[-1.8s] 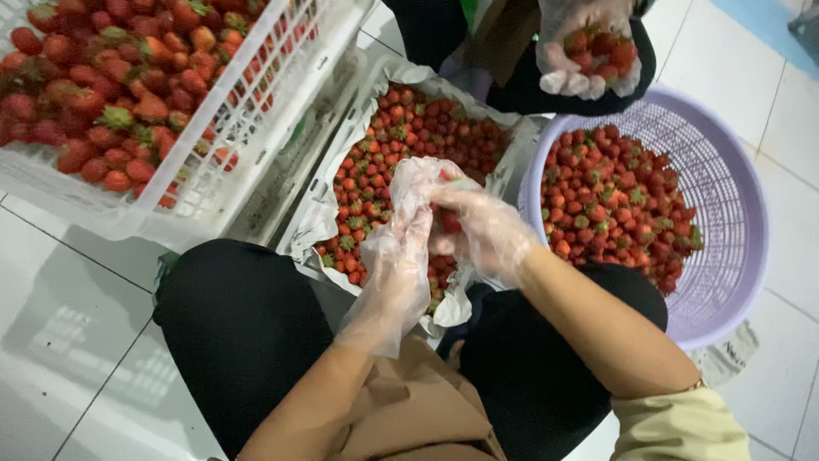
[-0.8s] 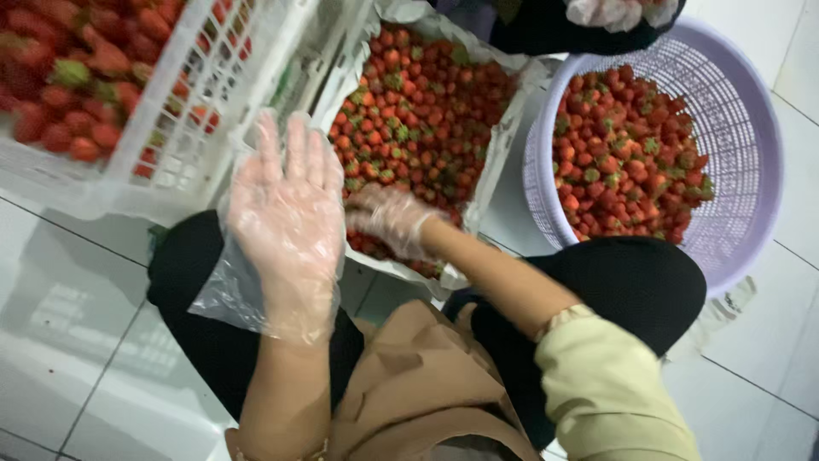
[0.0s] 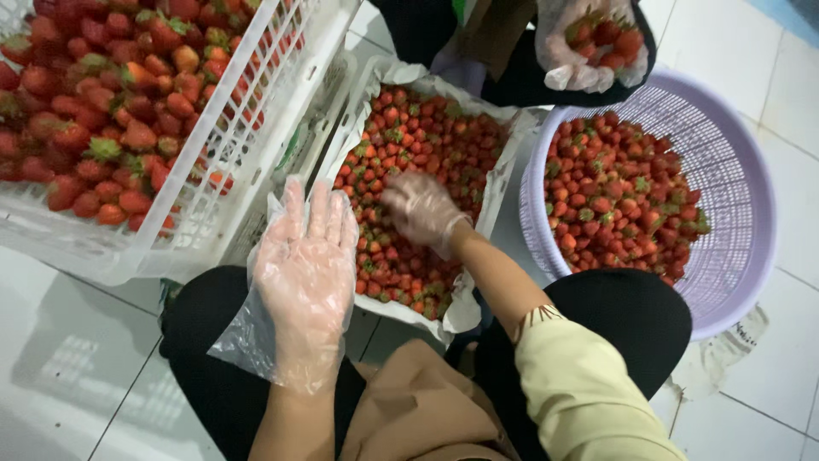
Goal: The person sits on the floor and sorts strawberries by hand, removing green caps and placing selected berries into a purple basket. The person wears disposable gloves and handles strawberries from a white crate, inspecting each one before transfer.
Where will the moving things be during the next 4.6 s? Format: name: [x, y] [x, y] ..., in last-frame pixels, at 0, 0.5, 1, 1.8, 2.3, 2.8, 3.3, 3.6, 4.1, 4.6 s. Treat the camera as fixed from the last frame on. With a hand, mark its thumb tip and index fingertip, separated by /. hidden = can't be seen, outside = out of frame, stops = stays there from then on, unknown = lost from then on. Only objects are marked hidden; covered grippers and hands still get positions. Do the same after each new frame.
handful of strawberries: hidden hidden hidden hidden hidden [460, 179] [396, 220] [398, 247] [396, 240] [388, 246]
left hand: [282, 218]/[298, 177] [296, 218]/[318, 181] [295, 218]/[313, 181] [295, 217]/[310, 178] [299, 212]/[316, 176] [348, 196]/[359, 176] [377, 196]/[399, 179] [384, 201]/[397, 180] [365, 208]/[388, 188] [348, 204]/[380, 172]
right hand: [400, 219]/[384, 192] [403, 183]/[424, 167] [404, 191]/[416, 167] [427, 228]/[426, 181] [443, 235]/[422, 193] [448, 194]/[440, 175] [388, 250]/[373, 210] [399, 248]/[377, 225] [422, 214]/[412, 195] [441, 164]/[413, 166]

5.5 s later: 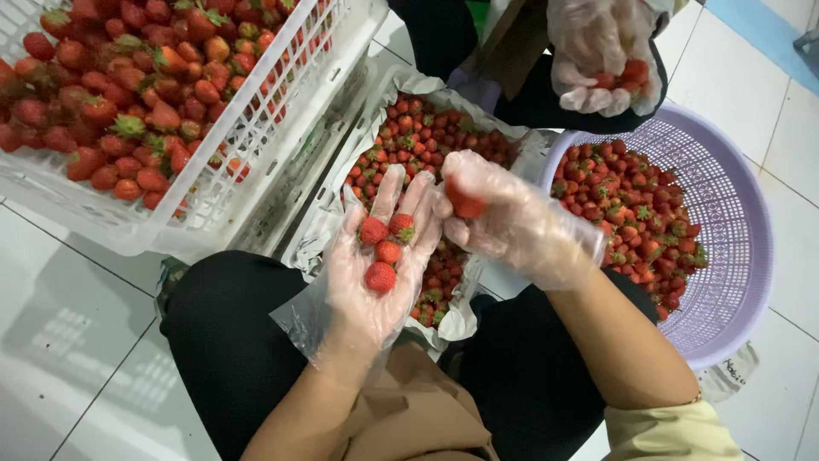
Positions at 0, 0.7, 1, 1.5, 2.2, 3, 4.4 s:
handful of strawberries: [386, 248] [395, 256] [395, 255] [391, 259] [368, 258] [382, 257] [439, 244]
left hand: [355, 205]/[395, 170] [370, 201]/[428, 180] [372, 200]/[426, 172] [368, 205]/[418, 176] [333, 228]/[356, 187] [354, 217]/[383, 174] [382, 214]/[434, 188]
right hand: [464, 167]/[448, 173] [446, 194]/[438, 186] [463, 175]/[445, 192] [456, 169]/[442, 192] outside [543, 179]/[489, 149] [448, 192]/[455, 198]

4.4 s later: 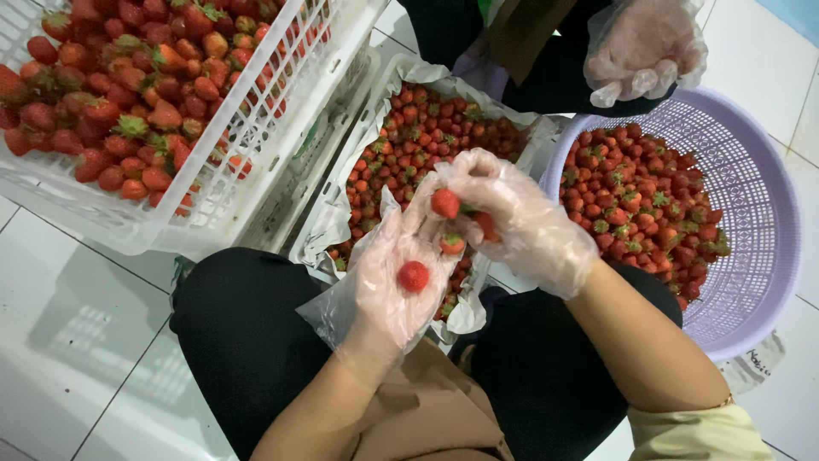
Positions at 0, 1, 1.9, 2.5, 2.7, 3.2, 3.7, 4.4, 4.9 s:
handful of strawberries: [445, 236] [440, 224] [487, 192] [423, 231] [431, 242] [445, 236] [562, 195] hidden hidden
left hand: [388, 207]/[439, 180] [415, 225]/[424, 190] [298, 162]/[325, 129] [379, 195]/[425, 164] [382, 199]/[419, 171] [350, 198]/[394, 162] [248, 216]/[286, 163] [251, 202]/[286, 158] [258, 200]/[290, 157]
right hand: [453, 183]/[460, 189] [450, 194]/[457, 190] [480, 148]/[473, 163] [429, 219]/[421, 216] [414, 235]/[415, 225] [448, 182]/[419, 220] [549, 220]/[552, 207] [418, 223]/[391, 195] [379, 225]/[392, 203]

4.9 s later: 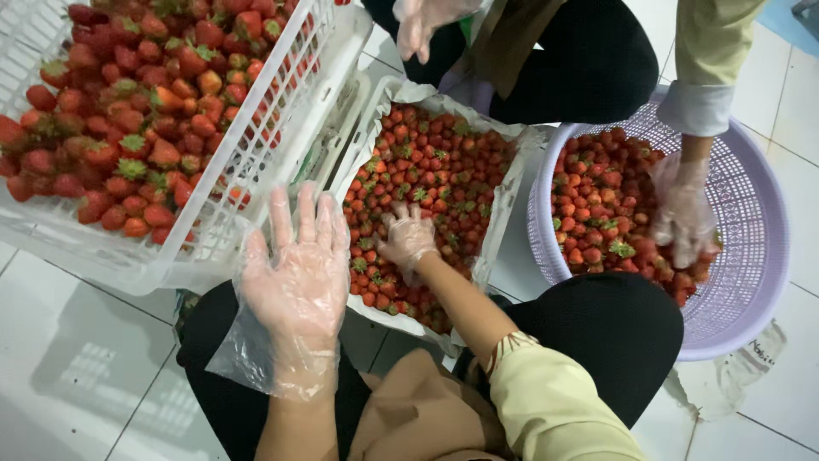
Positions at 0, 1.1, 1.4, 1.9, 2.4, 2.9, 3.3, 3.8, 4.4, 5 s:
handful of strawberries: hidden hidden hidden hidden hidden [365, 241] [379, 245] [394, 256] [392, 256] [390, 248]
left hand: [249, 232]/[278, 187] [262, 231]/[288, 189] [268, 229]/[296, 187] [284, 224]/[309, 186] [310, 227]/[334, 195] [336, 221]/[357, 204] [341, 229]/[368, 195] [355, 230]/[392, 199] [353, 227]/[392, 196] [352, 227]/[372, 200]
right hand: [376, 240]/[387, 218] [389, 256]/[398, 234] [395, 269]/[392, 241] [406, 257]/[393, 247] [409, 244]/[405, 235] [351, 231]/[343, 214] [445, 209]/[438, 179] [434, 232]/[423, 210] [442, 279]/[413, 233] [461, 218]/[443, 186]

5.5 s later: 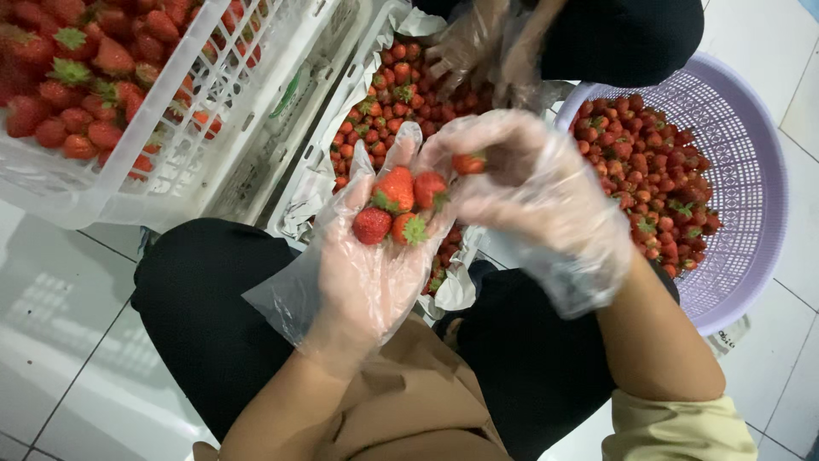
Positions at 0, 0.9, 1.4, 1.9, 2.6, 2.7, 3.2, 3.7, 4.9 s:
handful of strawberries: [401, 206] [409, 204] [413, 199] [420, 197] [436, 214] [444, 216] hidden hidden hidden
left hand: [357, 179]/[408, 141] [357, 175]/[401, 134] [365, 178]/[397, 149] [349, 181]/[379, 134] [381, 181]/[412, 138] [375, 172]/[413, 134] [200, 186]/[233, 119] [236, 167]/[276, 117] [254, 163]/[287, 122]
right hand: [459, 212]/[456, 157] [427, 226]/[420, 203] [405, 235]/[415, 182] [451, 174]/[423, 162] [430, 188]/[415, 177] [422, 195]/[416, 178] [618, 200]/[645, 161] [353, 239]/[361, 206] [368, 241]/[389, 246]

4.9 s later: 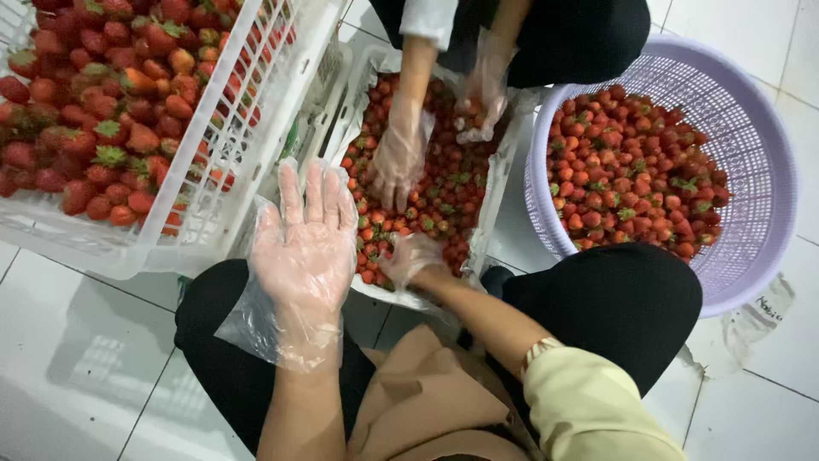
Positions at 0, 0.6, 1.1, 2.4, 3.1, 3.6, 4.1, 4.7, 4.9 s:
handful of strawberries: hidden hidden hidden [412, 230] [382, 233] [383, 238] [374, 250] [362, 248] [360, 251]
left hand: [265, 204]/[288, 165] [262, 204]/[282, 164] [267, 202]/[286, 162] [324, 207]/[343, 179] [330, 199]/[360, 176] [334, 197]/[372, 165] [325, 208]/[358, 165] [313, 213]/[340, 165] [305, 215]/[335, 165]
right hand: [382, 260]/[403, 262] [388, 262]/[404, 257] [375, 265]/[388, 254] [403, 235]/[408, 220] [423, 221]/[395, 190] [420, 215]/[417, 200] [454, 172]/[439, 164] [390, 274]/[384, 246] [397, 283]/[384, 249]

